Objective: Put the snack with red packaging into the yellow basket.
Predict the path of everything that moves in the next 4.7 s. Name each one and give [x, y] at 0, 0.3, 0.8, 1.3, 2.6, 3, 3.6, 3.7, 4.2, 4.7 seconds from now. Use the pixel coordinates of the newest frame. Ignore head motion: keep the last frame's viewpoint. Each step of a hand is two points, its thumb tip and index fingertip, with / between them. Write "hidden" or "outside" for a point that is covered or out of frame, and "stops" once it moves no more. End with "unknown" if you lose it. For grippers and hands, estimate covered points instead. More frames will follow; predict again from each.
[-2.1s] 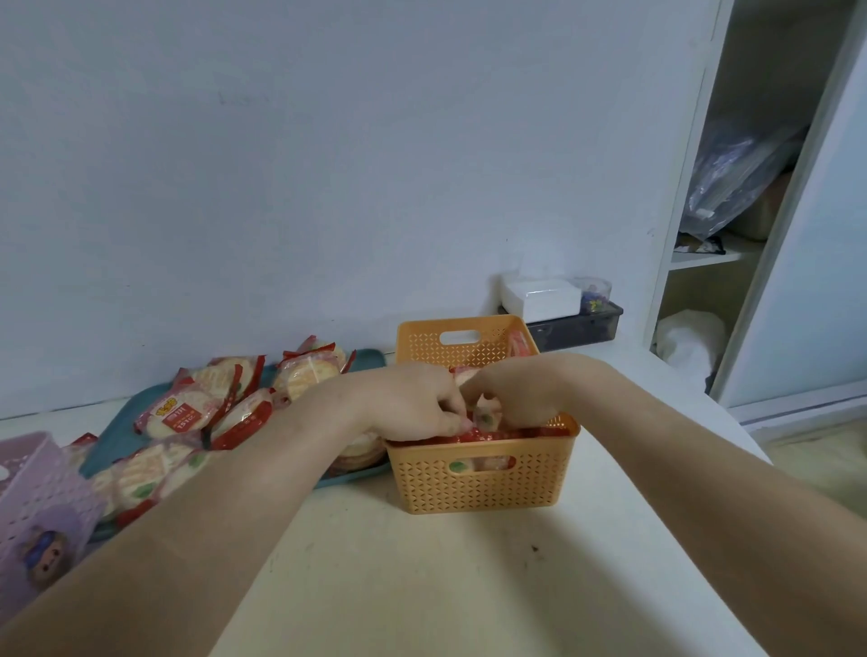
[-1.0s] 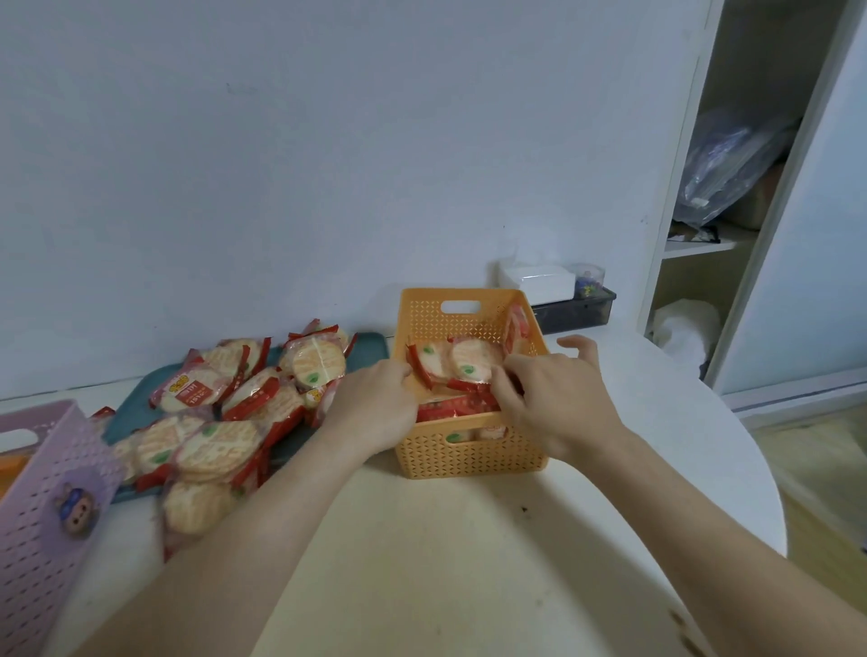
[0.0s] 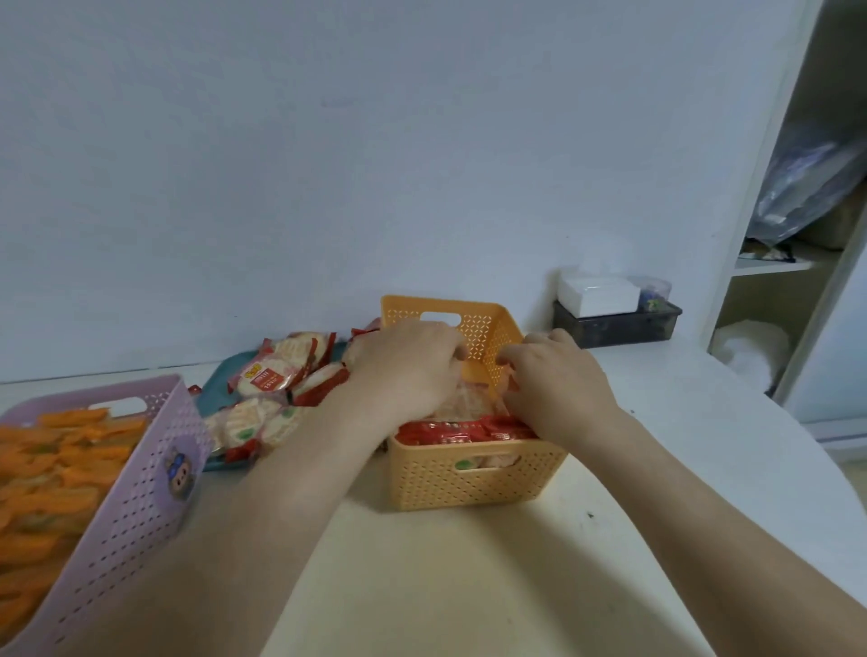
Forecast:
yellow plastic basket: [467, 409] [461, 411] [452, 413] [458, 414] [518, 380] [576, 393] [553, 391] stops
orange-wrapped snack: hidden hidden hidden hidden hidden hidden hidden hidden [385, 346] [242, 322]
red-edged rice cracker packet: [465, 402] [475, 401] [458, 412] [496, 421] hidden hidden hidden hidden hidden hidden
red-edged rice cracker packet: [527, 357] [498, 370] [485, 385] [503, 408] hidden hidden hidden hidden hidden hidden
stack of red-edged rice cracker packets: hidden hidden hidden hidden hidden [412, 404] [412, 404] [391, 390] [401, 388] [445, 393]
left hand: [455, 350]/[463, 350] [457, 400]/[460, 389] [472, 413]/[470, 411] [489, 440]/[474, 403] [436, 365]/[432, 325] [522, 375]/[516, 373] [384, 361]/[399, 354] [369, 393]/[379, 384] [375, 361]/[369, 374] [196, 333]/[208, 342]
right hand: [510, 375]/[497, 362] [509, 381]/[480, 329] [481, 398]/[444, 347] [448, 356]/[443, 353] [497, 362]/[490, 350] [564, 363]/[559, 357] [450, 339]/[433, 319] [393, 385]/[388, 350] [370, 401]/[404, 370] [236, 335]/[253, 318]

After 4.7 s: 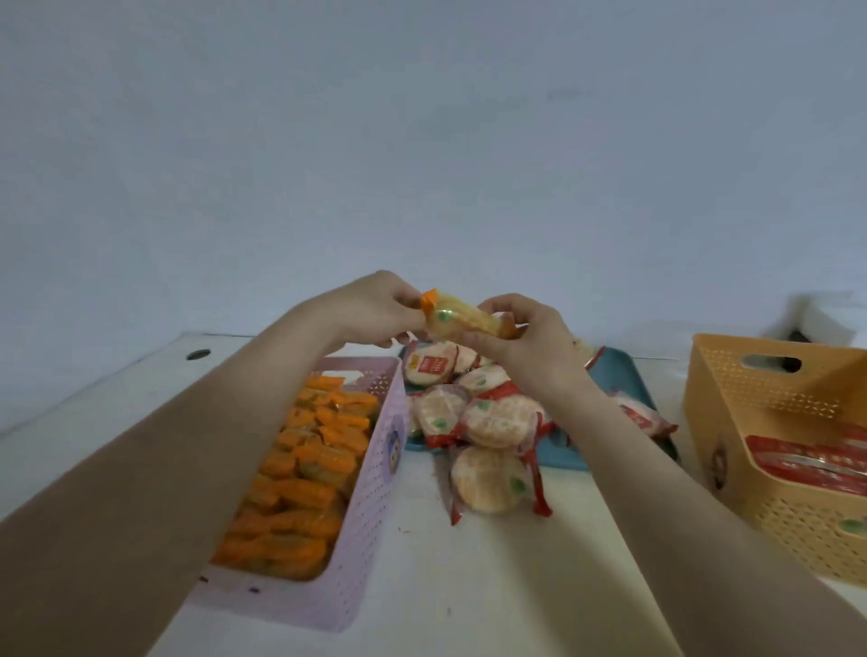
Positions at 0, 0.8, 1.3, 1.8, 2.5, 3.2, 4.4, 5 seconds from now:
yellow plastic basket: [799, 450] [799, 450] [799, 450] [799, 450] [799, 450] [799, 450] [799, 450] [806, 467]
purple basket of orange snacks: [309, 485] [309, 485] [258, 492] [179, 470] [338, 431] stops
orange-wrapped snack: [463, 318] [339, 385] hidden hidden hidden hidden hidden hidden
stack of red-edged rice cracker packets: [639, 416] [639, 416] [639, 416] [639, 416] [639, 416] [602, 424] [545, 361] [763, 302]
red-edged rice cracker packet: [503, 420] [503, 420] [503, 420] [503, 420] [493, 422] [571, 369] hidden hidden
red-edged rice cracker packet: [440, 412] [440, 412] [440, 412] [440, 412] [444, 409] [435, 389] [519, 402] hidden
red-edged rice cracker packet: [492, 480] [492, 480] [492, 480] [492, 480] [487, 455] [529, 432] stops
left hand: [421, 324]/[428, 333] [317, 381]/[332, 375] [252, 386]/[250, 404] [238, 364]/[209, 377] [469, 401]/[438, 388] [453, 405]/[426, 362] [511, 378]/[503, 303] [741, 411]/[715, 434]
right hand: [461, 331]/[475, 316] [353, 369]/[332, 352] [326, 386]/[357, 357] [234, 418]/[266, 404] [506, 472]/[498, 402] [590, 358]/[600, 380] [527, 357]/[543, 329] [762, 314]/[825, 229]

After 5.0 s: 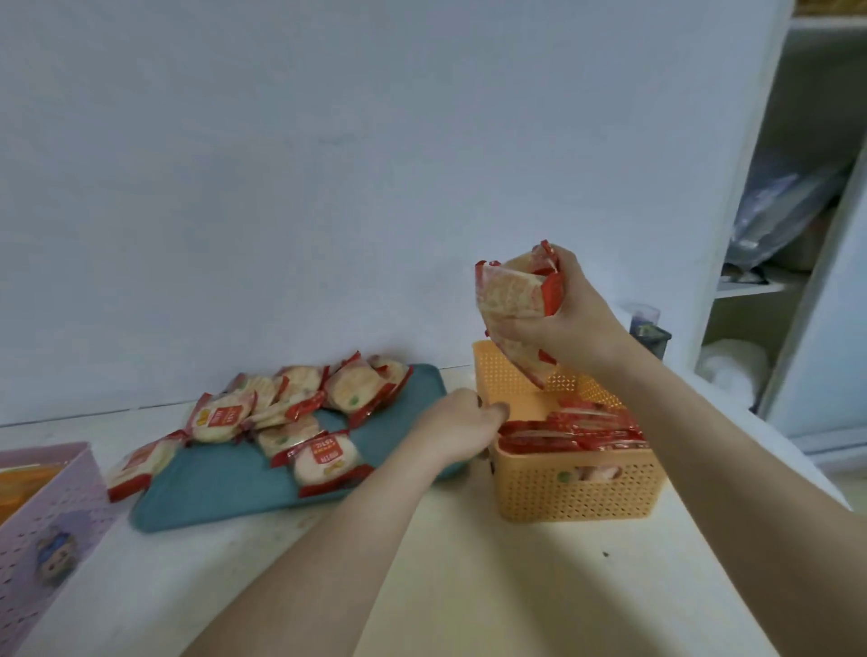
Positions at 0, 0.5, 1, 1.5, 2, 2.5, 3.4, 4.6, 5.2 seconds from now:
yellow plastic basket: [566, 433] [479, 443] [427, 475] stops
stack of red-edged rice cracker packets: [519, 309] [464, 309] [416, 386] [424, 358] [421, 353] [414, 382] [408, 384] [408, 392] [440, 387]
left hand: [505, 402]/[494, 425] [402, 430]/[410, 443] [413, 408]/[409, 366] [356, 404]/[409, 381] [436, 454]/[425, 426] [417, 404]/[393, 328] [426, 441]/[404, 442] [398, 412]/[396, 427] [403, 404]/[412, 382]
right hand: [494, 323]/[526, 252] [447, 352]/[470, 267] [389, 439]/[397, 332] [411, 386]/[428, 308] [405, 387]/[426, 308] [403, 369]/[410, 348] [430, 370]/[417, 336] [428, 389]/[431, 364] [444, 367]/[443, 351]

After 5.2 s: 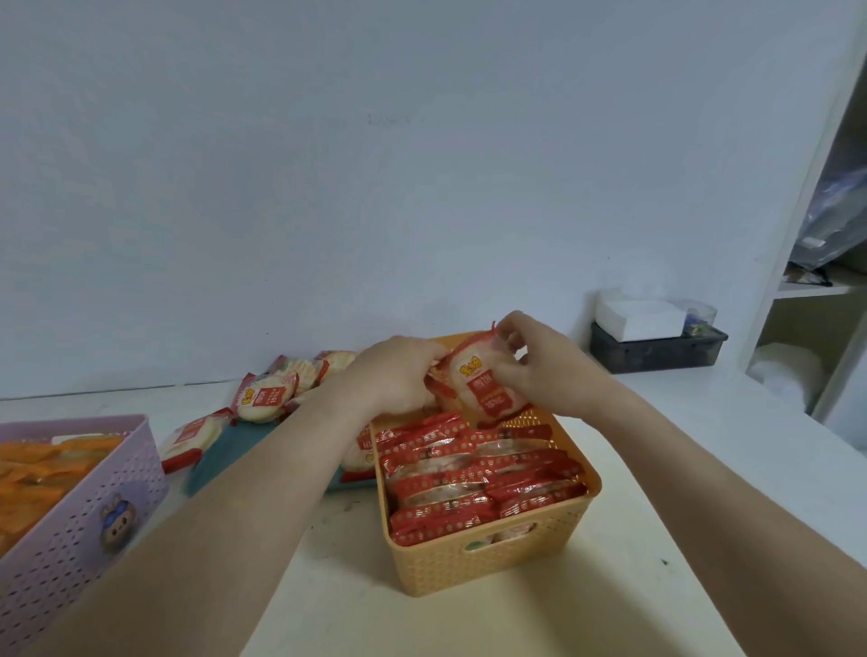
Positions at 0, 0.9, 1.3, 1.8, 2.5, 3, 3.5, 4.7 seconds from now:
yellow plastic basket: [477, 470] [477, 470] [477, 470] [477, 470] [538, 458] [545, 473] stops
stack of red-edged rice cracker packets: [481, 379] [458, 422] [446, 422] [465, 427] [520, 418] stops
red-edged rice cracker packet: [360, 455] [360, 455] [360, 455] [360, 455] [360, 455] [354, 438] [352, 405] [534, 364]
red-edged rice cracker packet: hidden hidden hidden hidden [326, 393] [326, 393] [302, 381] [489, 352]
left hand: [443, 395]/[451, 373] [467, 419]/[440, 429] [468, 418]/[431, 423] [473, 439]/[462, 395] [472, 397]/[463, 361] [315, 444]/[313, 369] [318, 385]/[284, 382] [471, 332]/[458, 279]
right hand: [488, 359]/[487, 343] [483, 399]/[471, 403] [467, 398]/[488, 417] [463, 436]/[470, 419] [526, 365]/[520, 356] [319, 467]/[350, 400] [345, 409]/[355, 405] [523, 323]/[526, 287]

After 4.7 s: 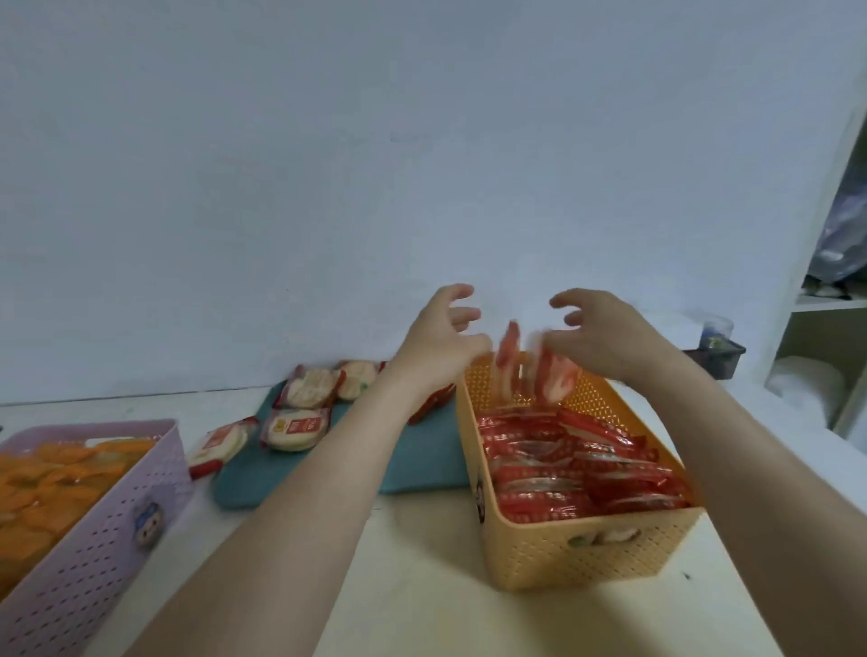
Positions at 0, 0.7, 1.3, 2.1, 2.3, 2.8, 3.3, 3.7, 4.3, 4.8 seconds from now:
red-edged rice cracker packet: [553, 375] hidden hidden [577, 391] stops
red-edged rice cracker packet: [508, 363] hidden hidden [548, 388] [548, 388] [548, 388] [548, 388] hidden hidden hidden
pair of red-edged rice cracker packets: [302, 409] [308, 388] [297, 378] [445, 287] [465, 292] [510, 324] [505, 335] [529, 344] [518, 354] [507, 374]
red-edged rice cracker packet: hidden [403, 381] [366, 350] [504, 336] [493, 376] [495, 389] [495, 389] [495, 389] hidden hidden
left hand: [491, 343]/[478, 291] [345, 422]/[325, 377] [293, 320]/[317, 348] [453, 280]/[431, 270] [469, 288]/[448, 275] [520, 324]/[508, 303] [476, 349]/[492, 319] [512, 335]/[531, 303] [522, 398]/[514, 401] [496, 390]/[506, 347]
right hand: [543, 335]/[545, 299] [381, 415]/[388, 386] [369, 341]/[366, 361] [511, 352]/[510, 330] [503, 393]/[495, 357] [535, 342]/[533, 336] [526, 336]/[525, 333] [514, 349]/[518, 334] [502, 367]/[507, 333] [501, 392]/[492, 362]

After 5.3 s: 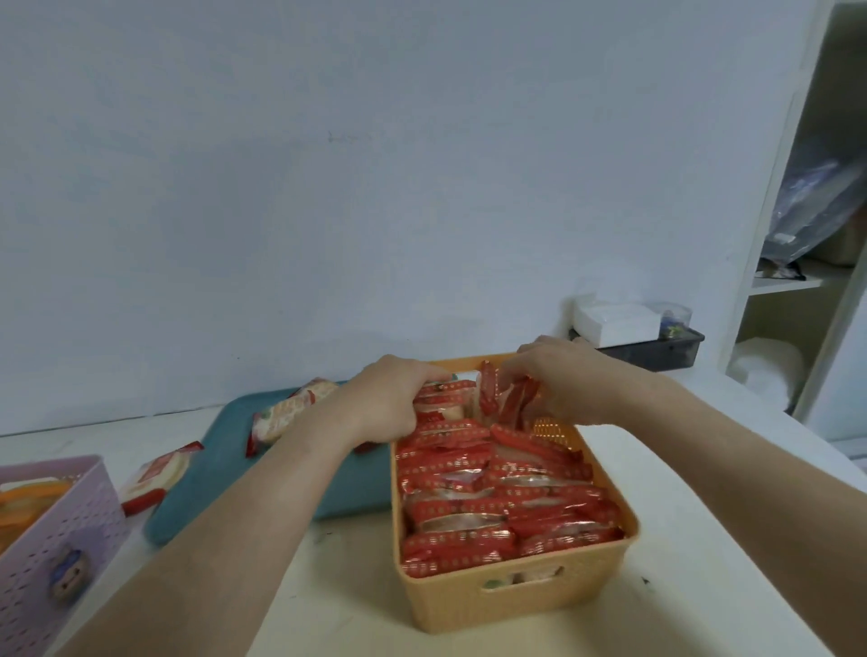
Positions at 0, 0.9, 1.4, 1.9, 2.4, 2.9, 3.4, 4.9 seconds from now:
red-edged rice cracker packet: [519, 401] [489, 417] [475, 421] [474, 436] [484, 431] hidden hidden hidden
red-edged rice cracker packet: [488, 389] [459, 401] hidden hidden hidden hidden hidden hidden
pair of red-edged rice cracker packets: [442, 400] [428, 418] [426, 413] hidden hidden hidden [402, 420] [402, 420]
red-edged rice cracker packet: [280, 419] [280, 419] [280, 419] [280, 419] [280, 419] [280, 419] [280, 419] [317, 316]
red-edged rice cracker packet: [322, 394] [322, 394] [322, 394] [322, 394] [322, 394] [322, 394] hidden [422, 342]
left hand: [413, 406]/[458, 372] [456, 430]/[449, 411] [441, 421]/[454, 387] [452, 430]/[435, 417] [447, 425]/[424, 424] [432, 409]/[415, 411] [331, 379]/[352, 361] [331, 331]/[304, 277]
right hand: [517, 407]/[493, 392] [480, 434]/[452, 407] [463, 437]/[451, 418] [476, 477]/[447, 441] [447, 403]/[457, 422] [432, 420]/[457, 428] [389, 358]/[406, 349] [417, 329]/[418, 325]

